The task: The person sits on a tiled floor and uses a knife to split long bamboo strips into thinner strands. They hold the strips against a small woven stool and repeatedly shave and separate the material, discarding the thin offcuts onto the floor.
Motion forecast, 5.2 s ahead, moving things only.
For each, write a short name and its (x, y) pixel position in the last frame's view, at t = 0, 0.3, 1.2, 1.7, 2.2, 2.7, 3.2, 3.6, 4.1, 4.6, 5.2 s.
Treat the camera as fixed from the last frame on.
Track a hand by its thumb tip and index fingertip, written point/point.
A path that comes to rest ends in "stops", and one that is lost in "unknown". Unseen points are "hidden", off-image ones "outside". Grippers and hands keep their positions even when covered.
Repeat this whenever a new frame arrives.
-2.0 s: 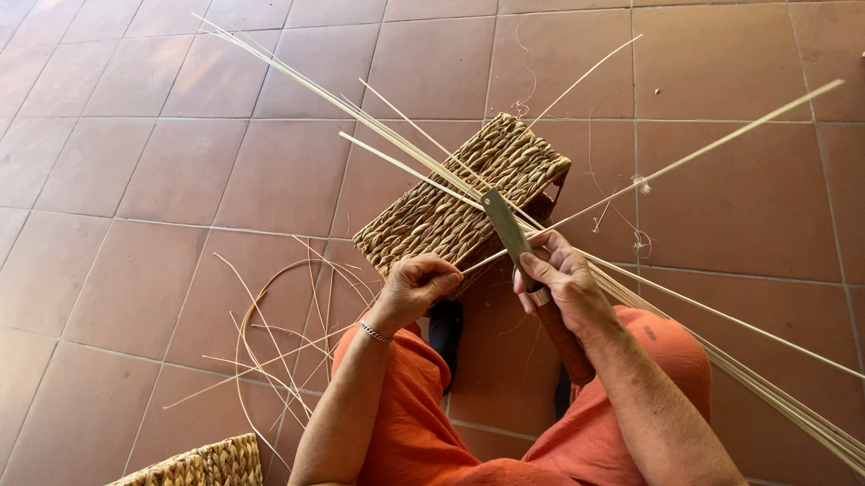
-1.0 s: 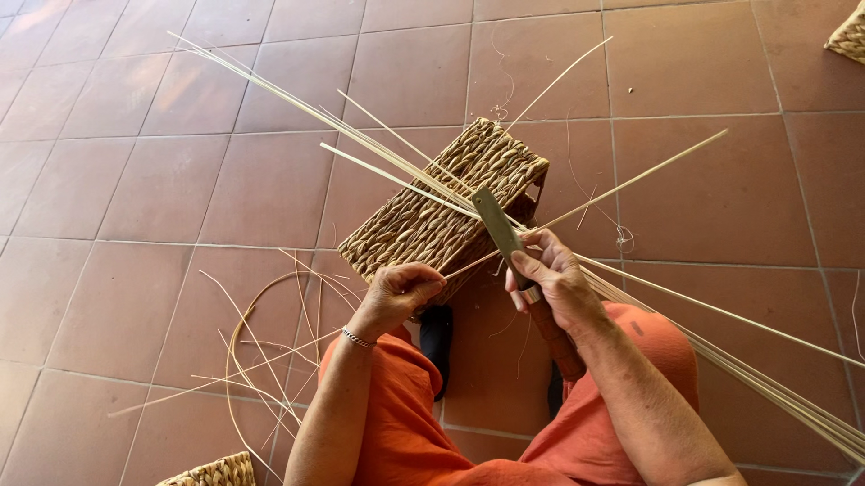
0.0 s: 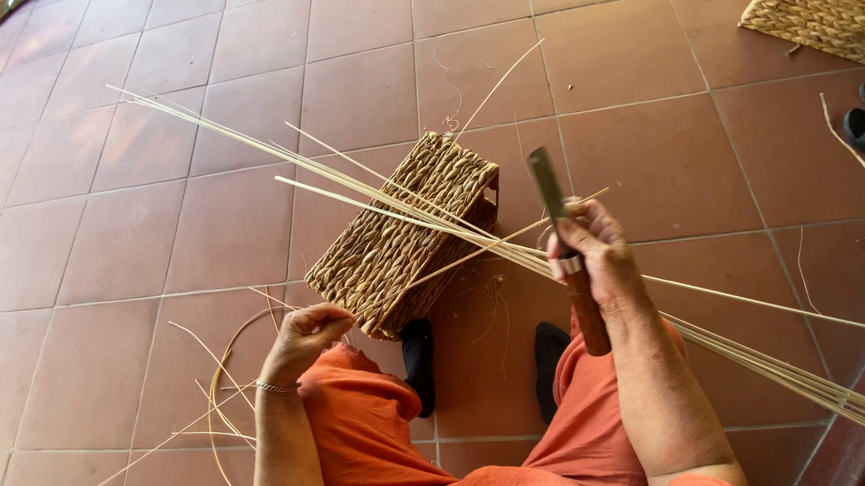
wooden-handled knife: (569, 254) (626, 235) (532, 260) (463, 317) (485, 297) (483, 302) (510, 270) (460, 316) (517, 264) (461, 321) (475, 300)
thin bamboo strip: (358, 315) (331, 320) (498, 225) (480, 244) (487, 238) (486, 234) (491, 225) (491, 237) (488, 234) (483, 236) (489, 232)
left hand: (350, 321)/(355, 314) (340, 315)/(346, 306) (384, 296)/(387, 291) (416, 297)/(416, 290) (407, 301)/(407, 299) (408, 292)/(404, 287) (395, 298)/(398, 290) (413, 298)/(415, 291) (390, 301)/(391, 288) (407, 301)/(409, 292) (401, 302)/(402, 299)
right hand: (566, 220)/(564, 217) (631, 196)/(623, 197) (523, 225)/(509, 205) (443, 290)/(433, 281) (472, 264)/(468, 257) (467, 271)/(455, 258) (495, 241)/(485, 229) (440, 290)/(431, 281) (505, 234)/(502, 237) (442, 298)/(426, 273) (460, 269)/(454, 261)

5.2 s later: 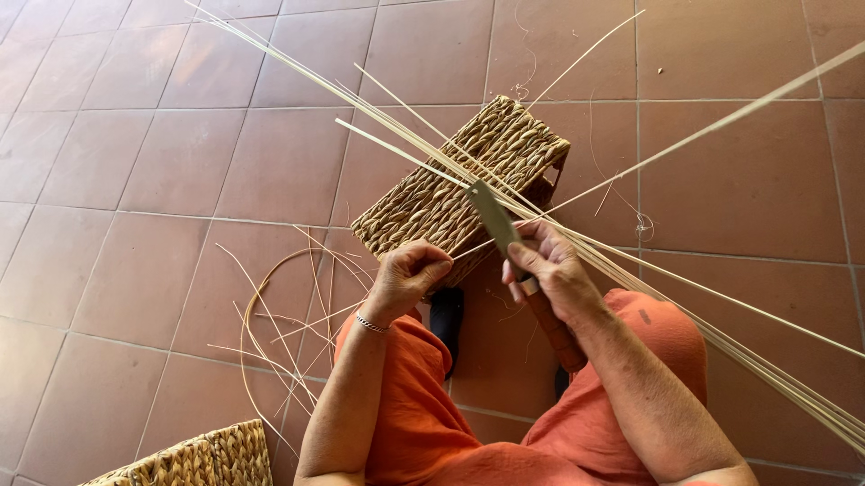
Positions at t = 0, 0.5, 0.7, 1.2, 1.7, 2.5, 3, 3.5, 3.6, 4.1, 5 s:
wooden-handled knife: (526, 277) (511, 290) (510, 290) (527, 277) (517, 282) (522, 276) (513, 288) (509, 295) (511, 290) (503, 296) (518, 285)
right hand: (517, 243)/(512, 233) (497, 259)/(492, 249) (496, 259)/(492, 252) (514, 250)/(505, 230) (508, 249)/(503, 244) (508, 248)/(504, 241) (501, 254)/(494, 247) (495, 263)/(484, 246) (497, 258)/(487, 244) (490, 266)/(483, 258) (507, 254)/(504, 248)

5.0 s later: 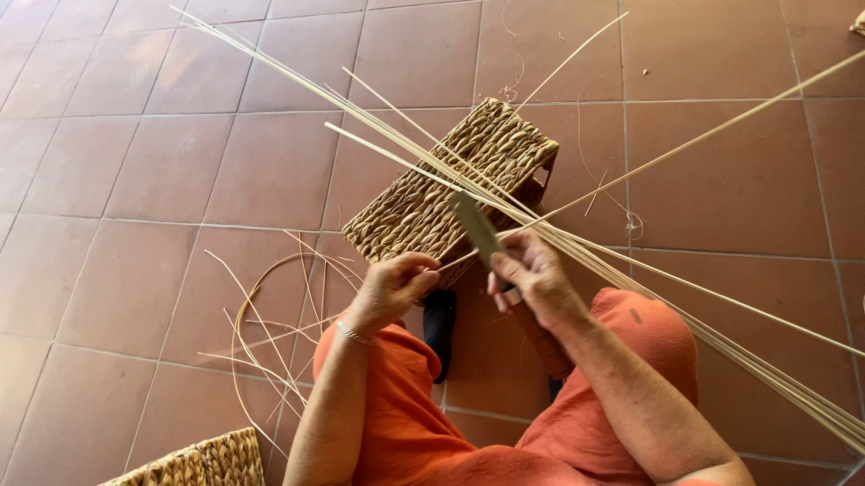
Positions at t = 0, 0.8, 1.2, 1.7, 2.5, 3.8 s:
wooden-handled knife: (510, 286) (546, 261) (497, 293) (553, 260) (572, 262) (521, 309)
thin bamboo strip: (534, 223) (471, 247) (442, 264) (406, 270) (341, 305) (302, 310)
left hand: (435, 276)/(437, 266) (420, 270)/(424, 264) (447, 265)/(451, 257) (424, 264)/(428, 259) (444, 255)/(446, 247) (466, 257)/(466, 251)
right hand: (498, 255)/(495, 250) (537, 229)/(536, 222) (488, 260)/(484, 255) (545, 227)/(542, 222) (584, 209)/(560, 195) (519, 265)/(485, 242)

